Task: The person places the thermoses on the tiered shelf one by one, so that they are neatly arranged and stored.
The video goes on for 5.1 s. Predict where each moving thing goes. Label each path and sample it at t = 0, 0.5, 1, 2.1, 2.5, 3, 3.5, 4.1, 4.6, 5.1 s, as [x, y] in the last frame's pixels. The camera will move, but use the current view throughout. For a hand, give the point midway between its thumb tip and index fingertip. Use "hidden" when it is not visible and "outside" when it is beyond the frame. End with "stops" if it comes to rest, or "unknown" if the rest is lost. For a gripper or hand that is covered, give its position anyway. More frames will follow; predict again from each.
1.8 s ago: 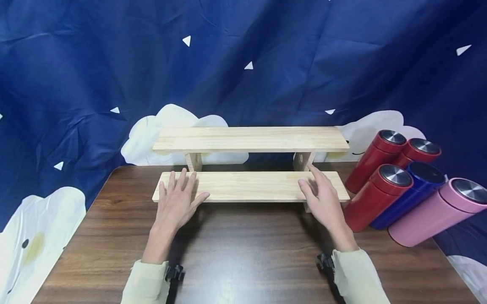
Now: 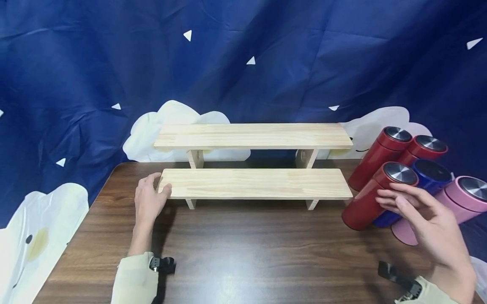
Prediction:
red thermos: [377, 196] [377, 196] [377, 196] [377, 196] [377, 196] [379, 195] [377, 192] [384, 185] [390, 176] [383, 162]
right hand: [396, 192] [410, 202] [398, 210] [373, 216] [370, 215] [369, 211] [368, 209] [371, 203] [376, 197] [365, 186]

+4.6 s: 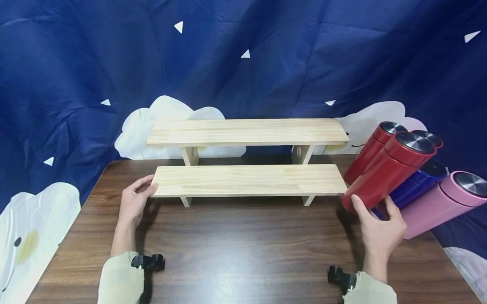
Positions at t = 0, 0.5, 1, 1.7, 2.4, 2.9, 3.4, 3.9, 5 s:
red thermos: [387, 173] [381, 160] [362, 152] [350, 152] [328, 145] [313, 134] [296, 126] [283, 116] [240, 91]
right hand: [372, 193] [361, 182] [341, 172] [325, 167] [308, 161] [295, 153] [279, 147] [268, 139] [236, 117]

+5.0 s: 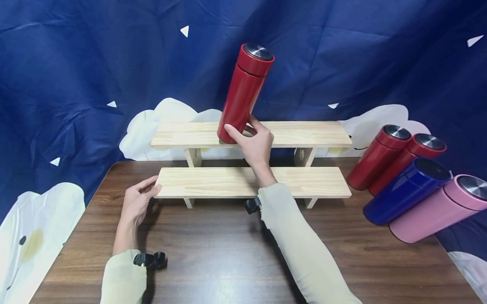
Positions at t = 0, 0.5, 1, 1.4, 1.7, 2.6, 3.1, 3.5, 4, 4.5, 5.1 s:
red thermos: [244, 94] [230, 93] [217, 92] stops
right hand: [240, 119] [231, 116] [225, 115] [227, 114] [227, 115] [251, 121] [280, 126] [306, 126] [366, 127] [431, 126] outside

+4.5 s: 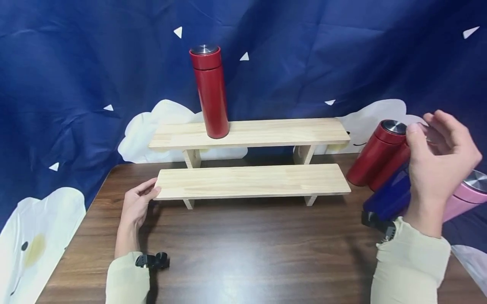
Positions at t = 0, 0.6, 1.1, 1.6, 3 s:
pink thermos: [452, 201] [452, 201] [452, 201] [452, 201] [442, 201]
right hand: [428, 120] outside unknown

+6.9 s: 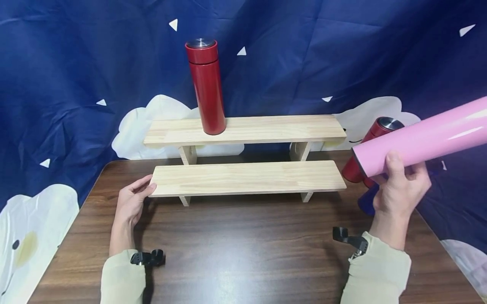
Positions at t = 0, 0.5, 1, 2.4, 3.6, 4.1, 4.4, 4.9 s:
pink thermos: [430, 137] [408, 124] [379, 115] [301, 84] [269, 84] [263, 84] stops
right hand: [399, 148] [370, 141] [343, 134] [285, 108] [266, 107] [266, 107] [267, 110] [270, 113]

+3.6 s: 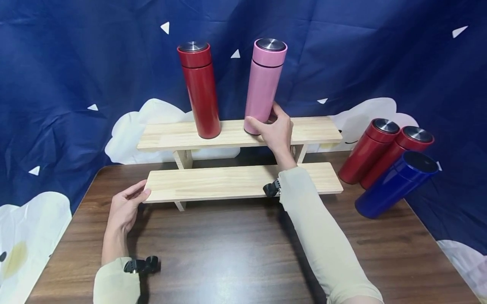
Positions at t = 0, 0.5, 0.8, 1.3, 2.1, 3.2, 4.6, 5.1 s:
right hand: [261, 109] [261, 109] [262, 113] [265, 115] [289, 117] [348, 113] [459, 122] [462, 149]

